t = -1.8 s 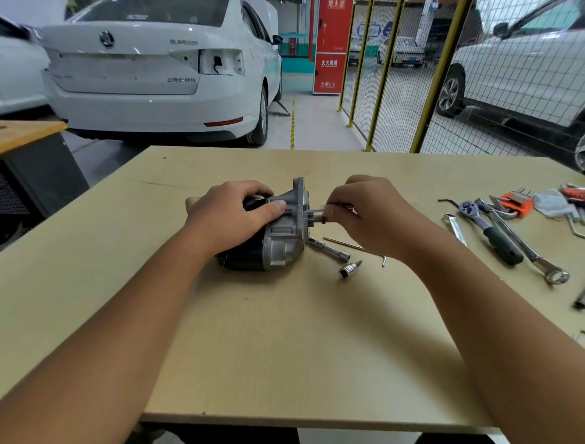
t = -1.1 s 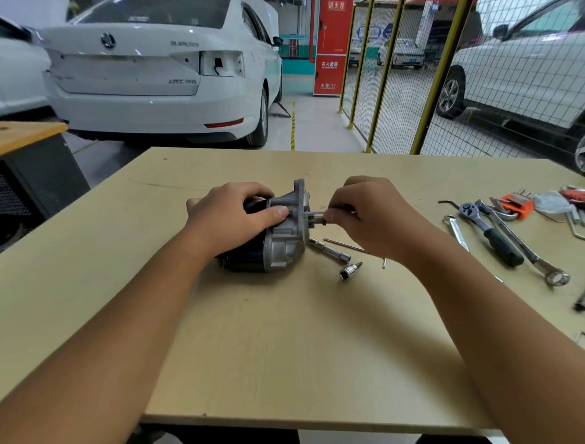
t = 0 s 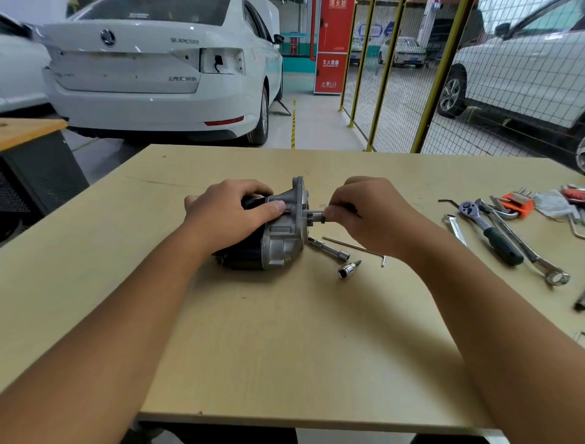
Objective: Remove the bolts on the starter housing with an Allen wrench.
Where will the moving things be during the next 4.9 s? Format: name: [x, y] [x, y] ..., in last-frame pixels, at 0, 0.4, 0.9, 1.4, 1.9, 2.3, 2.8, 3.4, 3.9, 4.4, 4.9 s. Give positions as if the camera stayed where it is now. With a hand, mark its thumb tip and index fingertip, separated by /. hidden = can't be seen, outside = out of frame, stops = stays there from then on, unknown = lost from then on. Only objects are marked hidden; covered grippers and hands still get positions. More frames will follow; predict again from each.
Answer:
right hand: [324, 208]/[329, 215] [323, 213]/[328, 214] [327, 211]/[334, 209] [327, 208]/[330, 211] [331, 210]/[333, 216] [327, 216]/[337, 214] [326, 215]/[333, 211] [322, 217]/[330, 214] [319, 218]/[328, 216] [330, 211]/[330, 213] [324, 209]/[325, 215]

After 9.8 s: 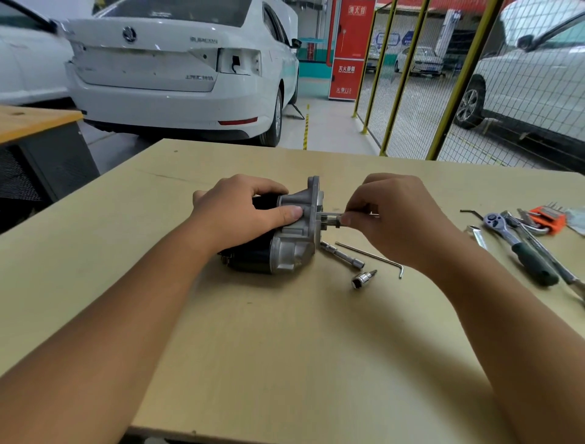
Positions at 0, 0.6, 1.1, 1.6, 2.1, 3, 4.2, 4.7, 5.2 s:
small silver Allen wrench: [346, 213] [346, 217] [341, 213] [346, 205] [355, 208] [352, 210] [351, 212] [360, 207] [355, 208]
black and silver starter motor: [277, 234] [277, 233] [280, 233] [286, 221] [291, 224] stops
left hand: [300, 204]/[288, 188] [299, 203]/[289, 188] [301, 201]/[290, 188] [308, 190]/[308, 179] [310, 182]/[307, 181] [308, 188]/[304, 183] [307, 186]/[304, 183] [310, 195]/[302, 182] [306, 189]/[303, 182]
right hand: [341, 214]/[346, 215] [336, 218]/[345, 218] [345, 207]/[341, 214] [344, 199]/[345, 205] [349, 205]/[359, 206] [354, 206]/[359, 209] [353, 211]/[356, 217] [358, 212]/[362, 206] [351, 205]/[351, 209]

